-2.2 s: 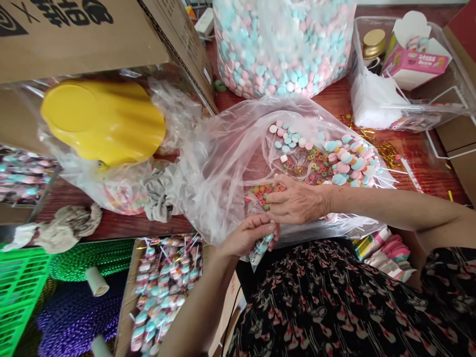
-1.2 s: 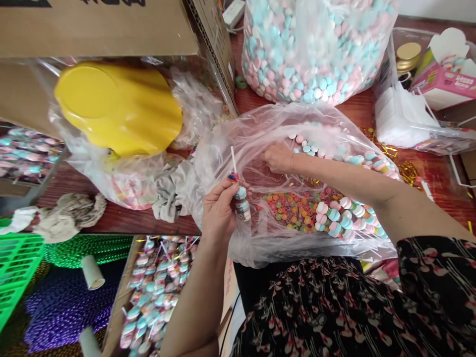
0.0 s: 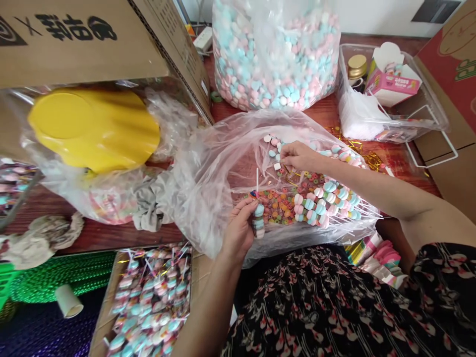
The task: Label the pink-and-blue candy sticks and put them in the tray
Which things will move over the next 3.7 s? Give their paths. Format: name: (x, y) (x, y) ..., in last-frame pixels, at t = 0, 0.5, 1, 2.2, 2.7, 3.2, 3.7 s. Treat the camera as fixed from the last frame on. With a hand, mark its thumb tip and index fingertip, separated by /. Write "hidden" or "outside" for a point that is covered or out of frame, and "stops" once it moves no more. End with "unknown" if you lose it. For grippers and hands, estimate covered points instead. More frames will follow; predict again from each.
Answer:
wrapped pink-and-blue candy stick: (258, 216) (283, 201) (286, 202) (289, 200) (295, 206) (293, 241) (295, 237)
gold twist tie: (282, 168) (297, 174) (298, 176) (283, 186) (293, 189) hidden hidden
left hand: (259, 202)/(259, 202) (285, 184)/(285, 184) (293, 188)/(290, 186) (294, 191)/(292, 193) (301, 200)/(300, 205) (307, 246)/(304, 246) (293, 249)/(289, 242)
right hand: (281, 163)/(284, 165) (300, 170)/(301, 164) (306, 179)/(303, 178) (296, 192)/(293, 190) (302, 204)/(304, 202) (313, 241)/(309, 240) (306, 242)/(306, 242)

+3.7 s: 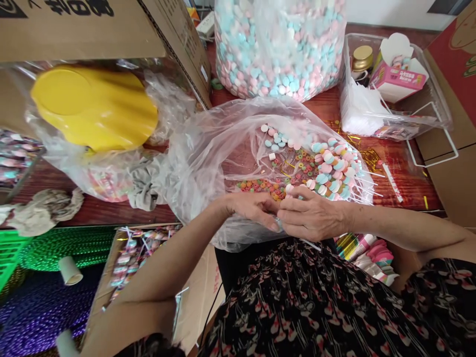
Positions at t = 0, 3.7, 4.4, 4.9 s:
thick stack of printed wrappers: hidden (169, 149) (177, 147) (142, 120)
right hand: (289, 228)/(289, 229) (332, 198)/(327, 189) (324, 194)/(317, 190) (306, 185)/(303, 187)

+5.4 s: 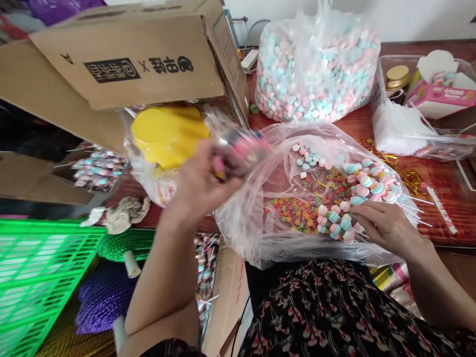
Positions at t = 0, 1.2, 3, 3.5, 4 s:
thick stack of printed wrappers: (239, 154) (263, 207) (290, 224) stops
left hand: (239, 179)/(226, 156) (259, 203)/(275, 193) (294, 222)/(301, 212) unknown
right hand: (356, 218)/(346, 212) (291, 223)/(283, 205) (304, 210)/(299, 206) (300, 214)/(295, 208) (299, 222)/(301, 229)

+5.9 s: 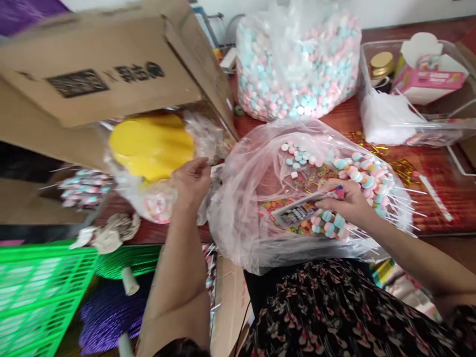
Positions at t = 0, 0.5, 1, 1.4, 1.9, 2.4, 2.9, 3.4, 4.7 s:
thin stack of printed wrappers: (305, 208) (295, 210) (288, 205) (291, 206) (285, 206) (285, 206) (284, 208) (278, 210) (284, 210)
pink-and-blue candy stick: hidden hidden hidden hidden (329, 205) (329, 205) (329, 205) (311, 207) (310, 215)
left hand: (207, 167)/(206, 159) (286, 227)/(292, 210) (274, 212)/(282, 201) (292, 222)/(288, 209) (285, 218)/(287, 214) (282, 214)/(283, 211) (277, 217)/(280, 216) (277, 216)/(276, 219) (284, 225)/(285, 224)
right hand: (316, 205)/(320, 201) (285, 220)/(291, 216) (352, 207)/(348, 206) (374, 222)/(367, 218) (370, 232)/(362, 226) (358, 233)/(353, 225) (364, 224)/(358, 225) (337, 213)/(332, 214) (347, 214)/(337, 216)

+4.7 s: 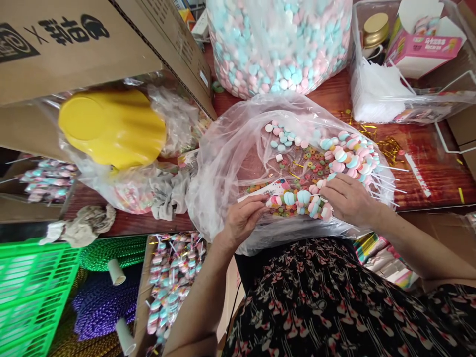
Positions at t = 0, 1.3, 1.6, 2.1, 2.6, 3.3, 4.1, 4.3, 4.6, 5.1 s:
pink-and-blue candy stick: (295, 199) (292, 211) (292, 210) (297, 207) (300, 211) (295, 195) (293, 203) (292, 196) (286, 197) (288, 204)
left hand: (266, 210)/(267, 209) (283, 221)/(279, 219) (279, 213)/(277, 212) (295, 238)/(290, 230) (310, 234)/(300, 218) (278, 206)/(275, 195) (300, 223)/(297, 198) (277, 215)/(274, 176) (263, 204)/(262, 201) (263, 208)/(268, 208)
right hand: (329, 195)/(319, 198) (326, 208)/(317, 211) (320, 207)/(314, 207) (321, 194)/(322, 198) (321, 209)/(325, 211) (321, 187)/(318, 193) (310, 201)/(311, 202) (319, 191)/(315, 195) (308, 196)/(306, 198) (309, 203)/(305, 206)

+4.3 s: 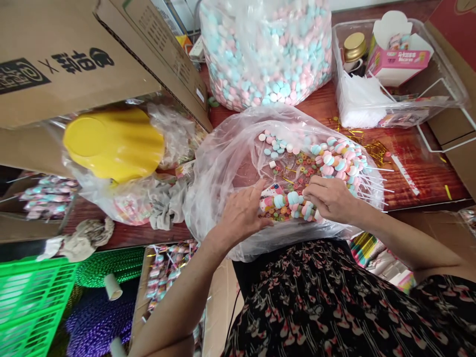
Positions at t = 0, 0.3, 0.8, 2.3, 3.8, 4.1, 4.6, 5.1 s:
pink-and-blue candy stick: (286, 200) (280, 202) (280, 209) (284, 211) (279, 218) (279, 216) stops
left hand: (272, 220)/(267, 182) (259, 209)/(258, 206) (258, 214)/(263, 213) (283, 233)/(277, 222) (277, 219)/(271, 219) (281, 218)/(276, 216) (266, 215)/(265, 214) (262, 212)/(264, 208)
right hand: (309, 194)/(306, 198) (300, 199)/(298, 202) (299, 205)/(296, 208) (304, 205)/(299, 206) (296, 217)/(295, 222) (289, 218)/(291, 221) (294, 211)/(292, 215) (292, 212)/(293, 216)

